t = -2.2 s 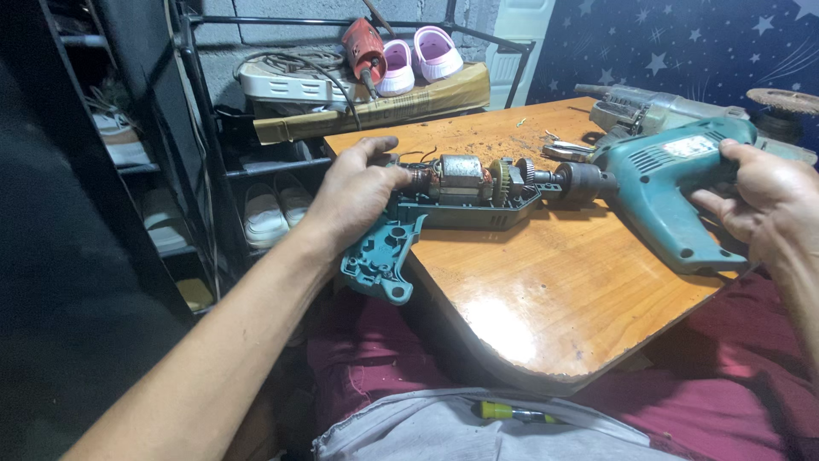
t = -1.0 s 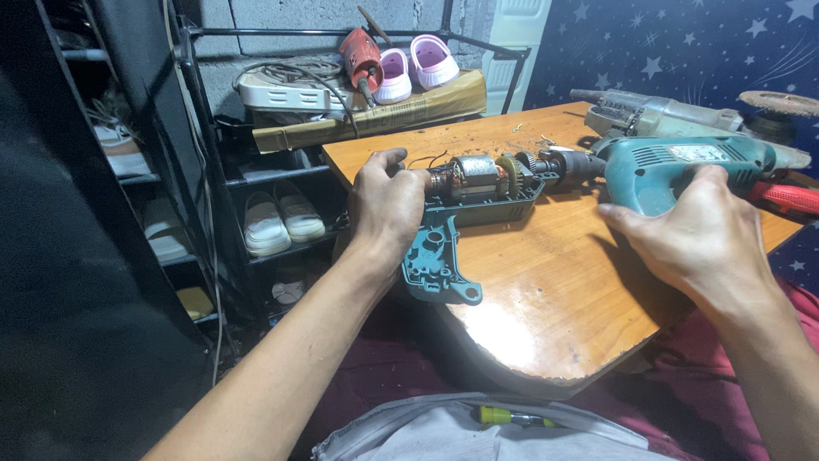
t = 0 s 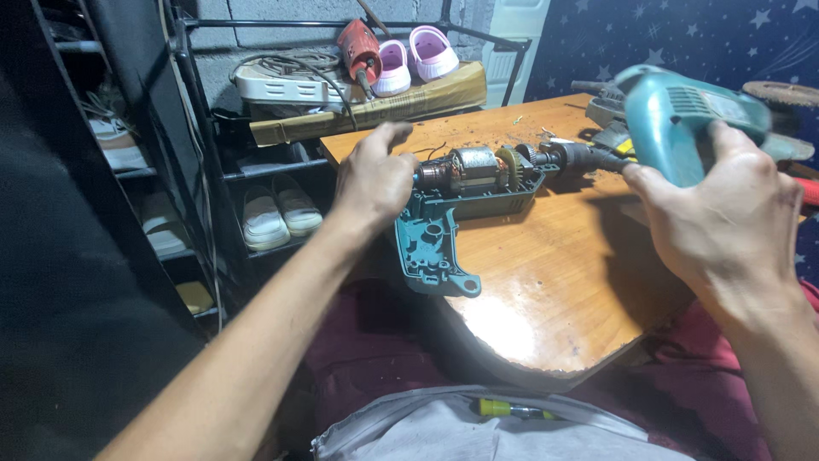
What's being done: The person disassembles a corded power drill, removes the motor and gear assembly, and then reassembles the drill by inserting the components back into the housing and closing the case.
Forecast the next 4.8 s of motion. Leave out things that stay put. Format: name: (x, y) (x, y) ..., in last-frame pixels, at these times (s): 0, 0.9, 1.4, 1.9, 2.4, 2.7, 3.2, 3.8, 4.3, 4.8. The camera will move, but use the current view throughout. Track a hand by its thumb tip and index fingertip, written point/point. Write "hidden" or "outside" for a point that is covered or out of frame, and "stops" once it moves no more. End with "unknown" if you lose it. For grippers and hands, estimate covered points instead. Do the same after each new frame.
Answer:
teal drill housing cover with label: (678, 113) (505, 141) (473, 163) (459, 163) (461, 157) (462, 161) (462, 162) (464, 159) (461, 159) (457, 160)
teal drill body with motor and chuck: (467, 192) (432, 216) (418, 241) (411, 223) (511, 189) (517, 192) (514, 194) (491, 203) (487, 204) (476, 204)
left hand: (409, 154)/(404, 121) (394, 167)/(409, 148) (420, 149)/(420, 140) (402, 147)/(410, 139) (399, 149)/(408, 135) (405, 149)/(411, 134) (405, 151)/(413, 140) (439, 158)/(390, 165) (460, 195)/(456, 202) (442, 185)/(441, 189)
right hand: (636, 172)/(691, 139) (475, 217)/(545, 140) (441, 217)/(498, 173) (414, 253)/(468, 163) (400, 269)/(452, 168) (403, 276)/(458, 174) (411, 270)/(457, 176) (566, 125)/(580, 99) (549, 138)/(546, 134) (549, 145)/(554, 134)

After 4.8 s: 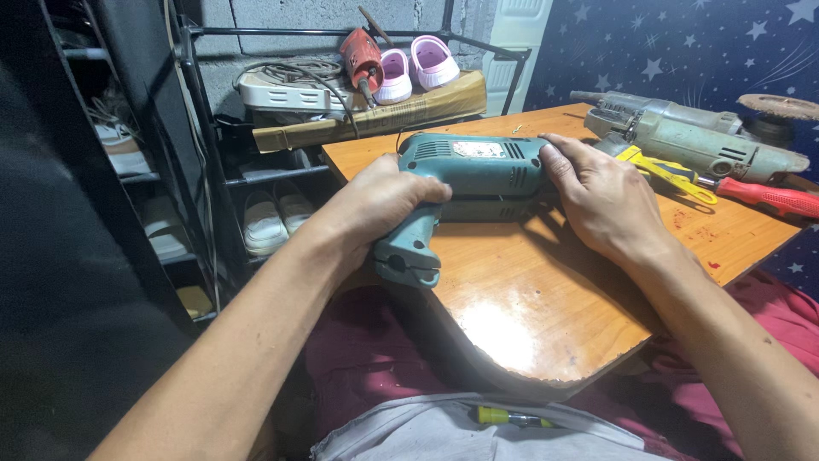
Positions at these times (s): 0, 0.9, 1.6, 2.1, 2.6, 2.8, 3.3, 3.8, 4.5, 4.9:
teal drill housing cover with label: (457, 166) (455, 169) (453, 167) (455, 170) (454, 170) (454, 167) (458, 165) (480, 167) (419, 153) (420, 153)
teal drill body with motor and chuck: (476, 210) (474, 213) (473, 211) (473, 212) (471, 211) (469, 208) (467, 204) (490, 208) (505, 201) (505, 205)
left hand: (442, 191)/(442, 195) (421, 154)/(419, 171) (414, 150)/(421, 188) (444, 167)/(412, 215) (440, 166)/(417, 213) (440, 165)/(410, 207) (430, 207)/(392, 199) (464, 205)/(462, 110) (479, 201)/(496, 136) (480, 199)/(497, 139)
right hand: (548, 152)/(553, 141) (514, 181)/(523, 133) (511, 197)/(517, 133) (509, 201)/(520, 133) (504, 221)/(525, 145) (507, 217)/(524, 145) (519, 224)/(560, 130) (533, 218)/(560, 153) (534, 200)/(555, 153) (519, 215)/(561, 147)

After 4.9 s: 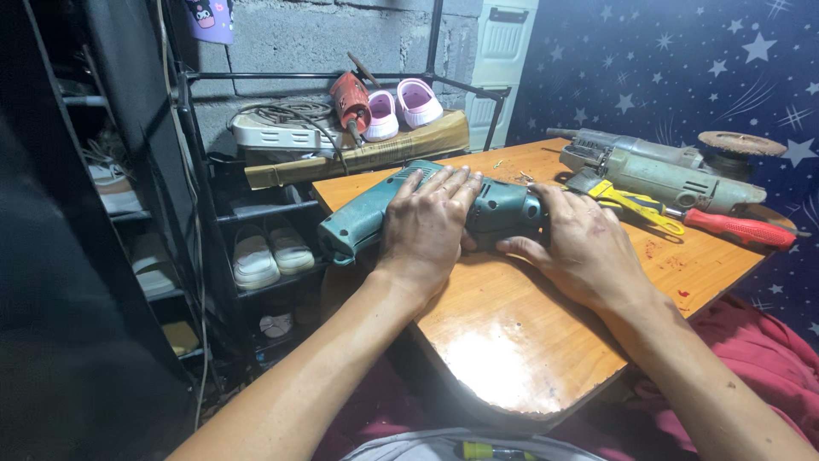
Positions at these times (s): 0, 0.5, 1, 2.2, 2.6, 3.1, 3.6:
teal drill housing cover with label: (404, 190) (470, 199) (440, 200) (442, 203) (444, 204) stops
teal drill body with motor and chuck: (486, 238) (479, 241) (450, 238) (455, 244) stops
left hand: (463, 232)/(477, 177) (474, 197)/(458, 148) (416, 186)/(403, 191) (430, 163)/(430, 192) (443, 181)/(431, 209) stops
right hand: (500, 248)/(537, 184) (492, 257)/(514, 163) (510, 218)/(512, 175) (513, 206)/(521, 172) (511, 209)/(526, 173) (553, 188)/(553, 205) (553, 191)/(550, 202)

